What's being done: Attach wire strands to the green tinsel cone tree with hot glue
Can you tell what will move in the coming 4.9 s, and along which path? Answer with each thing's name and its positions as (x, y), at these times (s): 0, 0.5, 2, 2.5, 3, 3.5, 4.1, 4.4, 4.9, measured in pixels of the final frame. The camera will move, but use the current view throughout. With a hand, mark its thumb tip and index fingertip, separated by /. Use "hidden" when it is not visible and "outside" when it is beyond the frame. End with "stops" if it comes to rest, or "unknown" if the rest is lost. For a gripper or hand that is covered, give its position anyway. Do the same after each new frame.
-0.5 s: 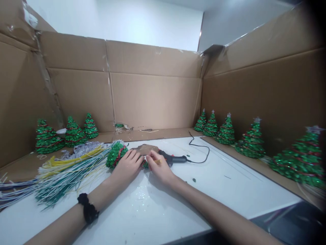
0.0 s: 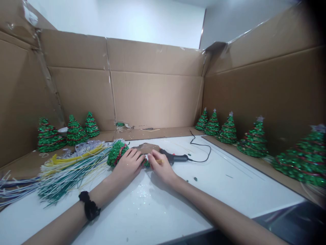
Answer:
yellow-handled pointed tool: (158, 161) (170, 160) (164, 158) (155, 146) hidden hidden hidden hidden hidden
left hand: (142, 162)/(145, 158) (141, 163)/(145, 159) (143, 160)/(144, 164) (138, 154)/(140, 158) (141, 158)/(142, 160) (138, 155)/(142, 157) (139, 156)/(143, 158) stops
right hand: (148, 154)/(155, 162) (161, 148)/(161, 162) (156, 149)/(154, 165) (167, 142)/(161, 142) (146, 162)/(143, 161) (146, 159)/(148, 165) (146, 160)/(149, 164) (146, 160)/(150, 164) (145, 160)/(152, 165)

